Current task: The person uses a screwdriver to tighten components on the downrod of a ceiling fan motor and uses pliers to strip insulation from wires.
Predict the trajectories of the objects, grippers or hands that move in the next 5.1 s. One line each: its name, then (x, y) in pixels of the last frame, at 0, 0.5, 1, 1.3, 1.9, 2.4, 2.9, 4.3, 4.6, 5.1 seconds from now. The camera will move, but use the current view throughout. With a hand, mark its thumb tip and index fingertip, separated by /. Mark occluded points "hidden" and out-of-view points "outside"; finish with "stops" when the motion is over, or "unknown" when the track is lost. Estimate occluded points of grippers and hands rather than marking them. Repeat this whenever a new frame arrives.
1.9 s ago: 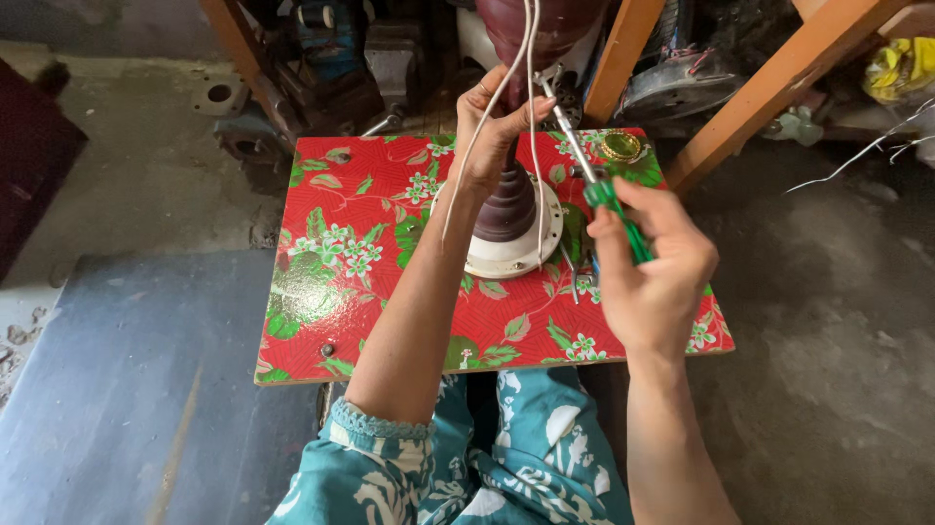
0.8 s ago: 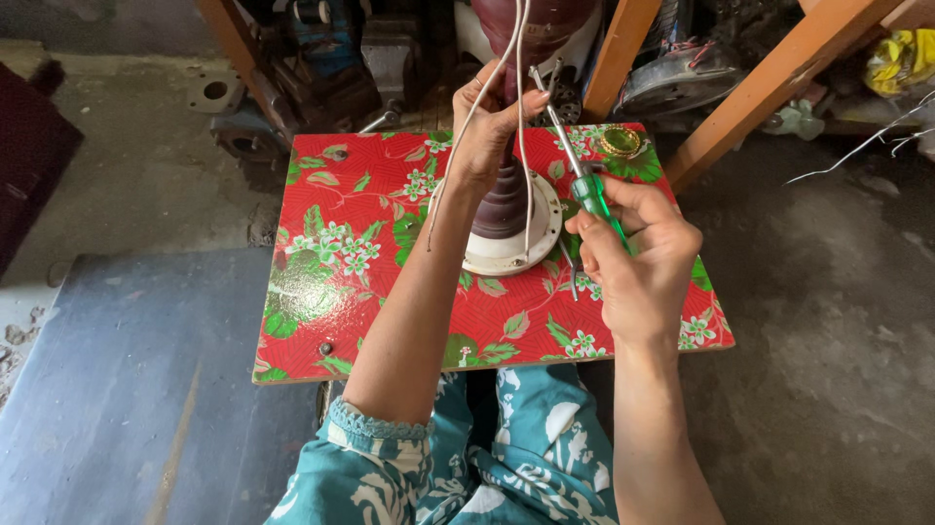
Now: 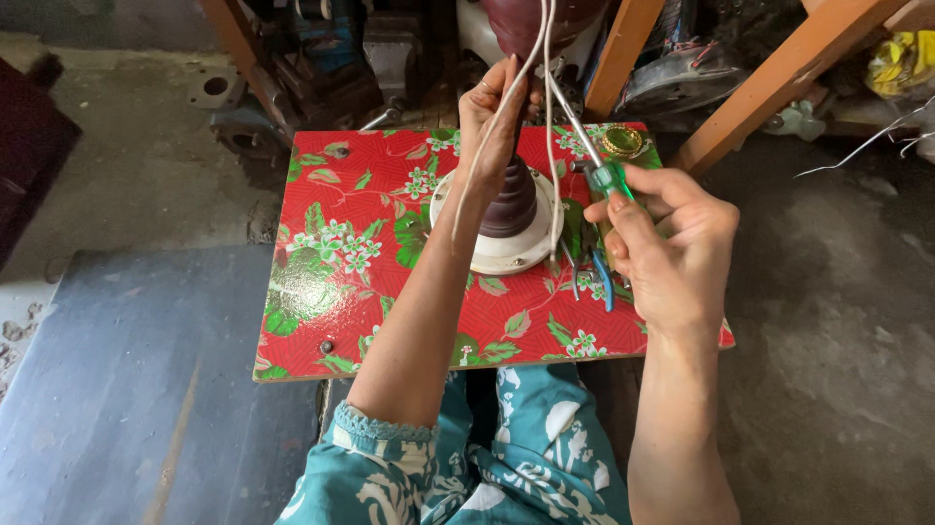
maroon ceiling fan motor with downrod: (513, 146) (508, 142) (501, 147) (506, 139) (504, 136) (503, 138) (504, 139) (508, 139) (515, 129) (510, 127)
green-handled screwdriver: (603, 172) (674, 151) (591, 169) (588, 162) (567, 178) (565, 183) (566, 181) (574, 179) (571, 207) (551, 225)
left hand: (516, 68)/(539, 78) (506, 69)/(524, 88) (506, 47)/(522, 50) outside/(529, 18) outside/(537, 33) outside/(528, 28) outside/(532, 35) (454, 4)/(536, 33) (494, 94)/(513, 94) (505, 203)/(513, 147)
right hand: (614, 194)/(615, 173) (665, 164)/(670, 148) (601, 185)/(607, 163) (596, 183)/(602, 164) (580, 201)/(583, 178) (572, 209)/(583, 176) (571, 201)/(583, 170) (574, 207)/(583, 171) (562, 225)/(569, 193) (555, 242)/(556, 216)

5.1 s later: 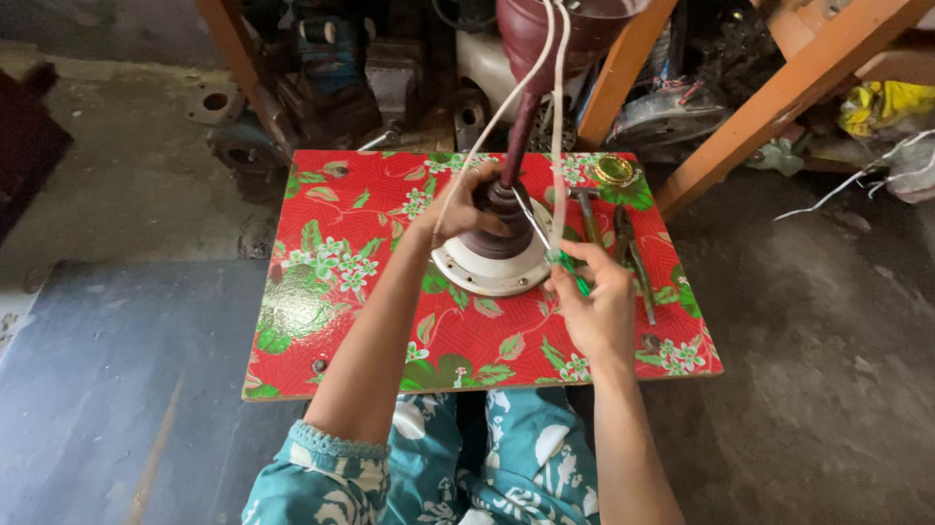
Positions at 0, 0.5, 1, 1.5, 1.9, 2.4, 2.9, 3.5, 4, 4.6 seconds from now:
maroon ceiling fan motor with downrod: (516, 157) (517, 159) (515, 163) (515, 162) (518, 160) (510, 166) (512, 167) (512, 170) (508, 174) (515, 179)
green-handled screwdriver: (554, 252) (567, 248) (548, 236) (549, 231) (550, 223) (558, 228) (557, 248) stops
left hand: (509, 229)/(518, 176) (526, 223)/(512, 179) (524, 237)/(499, 179) (524, 232)/(506, 176) (531, 230)/(500, 173) (524, 234)/(489, 180) (524, 236)/(490, 181) (521, 236)/(491, 184) (548, 73)/(549, 72) (523, 155)/(525, 165)
right hand: (557, 268)/(559, 244) (560, 260)/(568, 234) (547, 249)/(559, 227) (532, 258)/(545, 234) (536, 260)/(547, 236) (530, 254)/(547, 231) (543, 134)/(547, 133) (565, 87)/(558, 111) (563, 98)/(561, 110) (530, 113)/(541, 118)

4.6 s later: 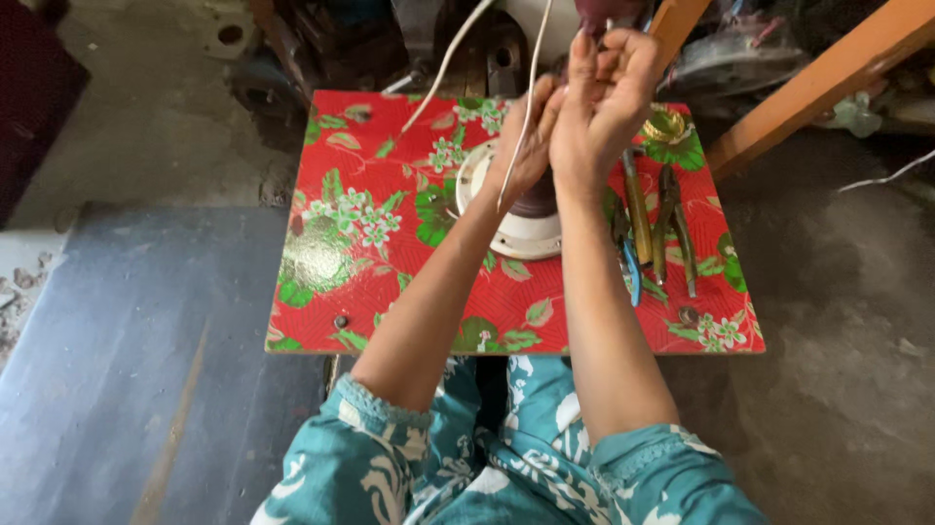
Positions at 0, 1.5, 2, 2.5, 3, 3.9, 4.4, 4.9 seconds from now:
maroon ceiling fan motor with downrod: (552, 124) (553, 120) (555, 112) (562, 113) (558, 120) (486, 174) (456, 179) (442, 185)
green-handled screwdriver: (591, 210) (591, 210) (591, 210) (591, 210) (591, 210) (591, 210) (591, 210) (567, 216)
left hand: (563, 95)/(563, 107) (556, 104)/(568, 85) (554, 130)/(560, 106) (586, 62)/(584, 78) (600, 27)/(595, 70) (542, 177)/(573, 170) (504, 181)/(542, 177) (491, 181)/(527, 168)
right hand: (580, 41)/(593, 47) (545, 38)/(546, 53) (547, 50)/(553, 59) (570, 152)/(576, 136) (563, 191)/(568, 191) (445, 246)/(440, 254) (488, 241)/(485, 236) (574, 240)/(593, 224)

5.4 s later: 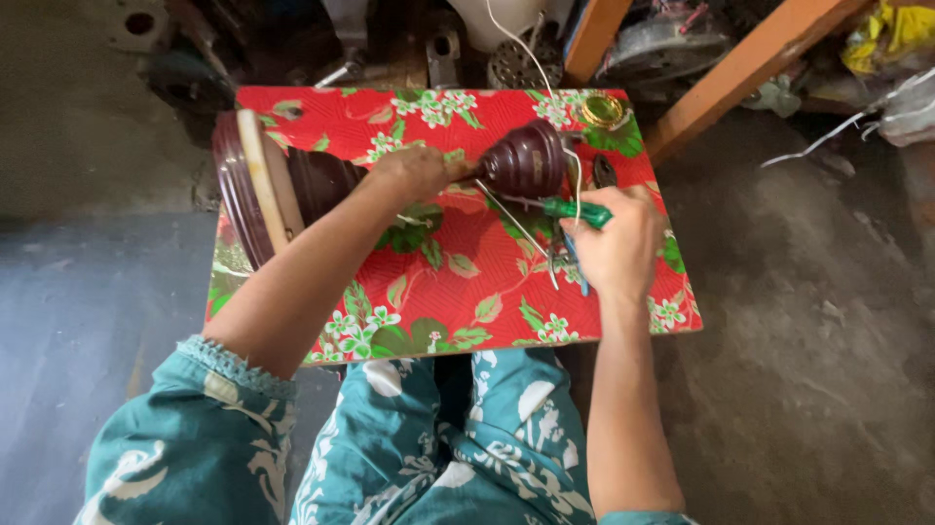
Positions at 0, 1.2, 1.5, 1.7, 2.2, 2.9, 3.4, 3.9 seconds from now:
green-handled screwdriver: (552, 207) (493, 124) (494, 124) (497, 123) (497, 129) (495, 129) (494, 131) (499, 139)
left hand: (439, 174)/(472, 166) (498, 187)/(480, 160) stops
right hand: (563, 216)/(581, 192) (506, 86)/(541, 66) (510, 92)/(534, 60) (516, 90)/(535, 58) (521, 101)/(529, 73) (521, 103)/(533, 72) (521, 105)/(535, 73) (532, 127)/(536, 107)

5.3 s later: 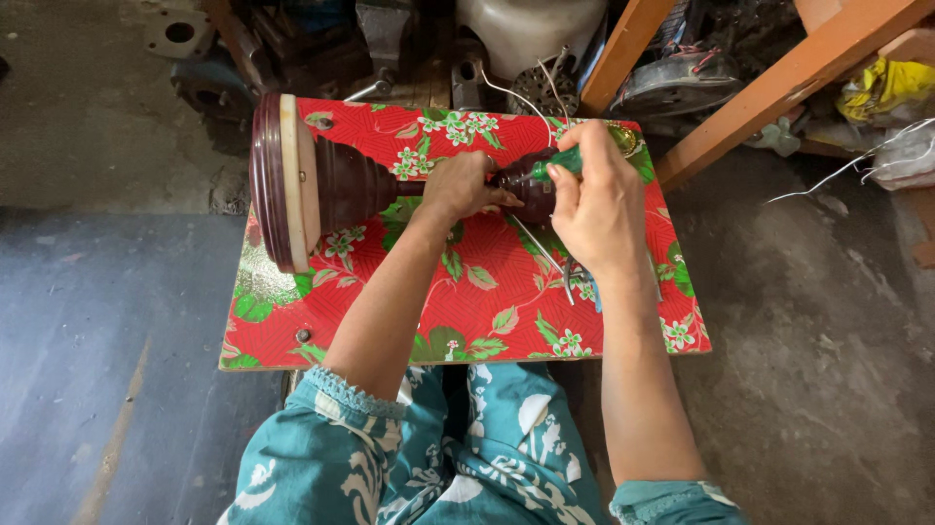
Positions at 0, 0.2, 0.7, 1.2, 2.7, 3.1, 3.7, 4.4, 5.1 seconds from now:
green-handled screwdriver: (541, 171) (542, 171) (537, 160) (542, 164) (549, 167) hidden hidden (557, 169) (546, 239)
right hand: (556, 168)/(573, 149) (537, 172)/(568, 152) (528, 165)/(555, 145) (535, 170)/(551, 145) (542, 178)/(550, 160) (535, 175)/(560, 153) (544, 184)/(573, 161) (556, 191)/(559, 179) (560, 244)/(566, 225)

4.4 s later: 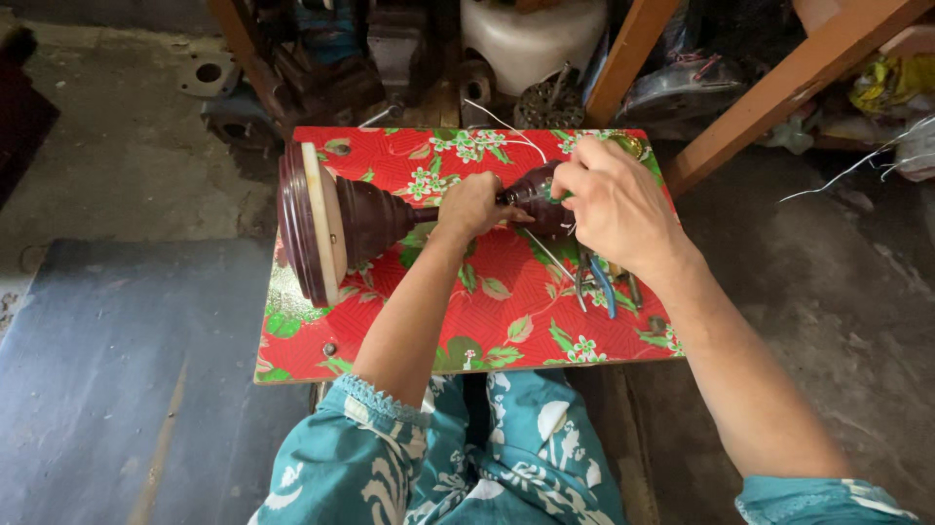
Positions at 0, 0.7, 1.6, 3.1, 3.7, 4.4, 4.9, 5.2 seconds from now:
green-handled screwdriver: (551, 188) (549, 254) hidden (537, 243) stops
left hand: (528, 222)/(493, 205) (528, 223)/(493, 205) (507, 209)/(497, 189) (487, 223)/(467, 210) (496, 227)/(467, 214) (509, 220)/(474, 212) stops
right hand: (561, 205)/(563, 192) (570, 254)/(576, 236) (525, 198)/(526, 193) (480, 254)/(482, 245) (543, 213)/(581, 206) (551, 203)/(573, 185) (542, 213)/(563, 189) (556, 207)/(569, 194)

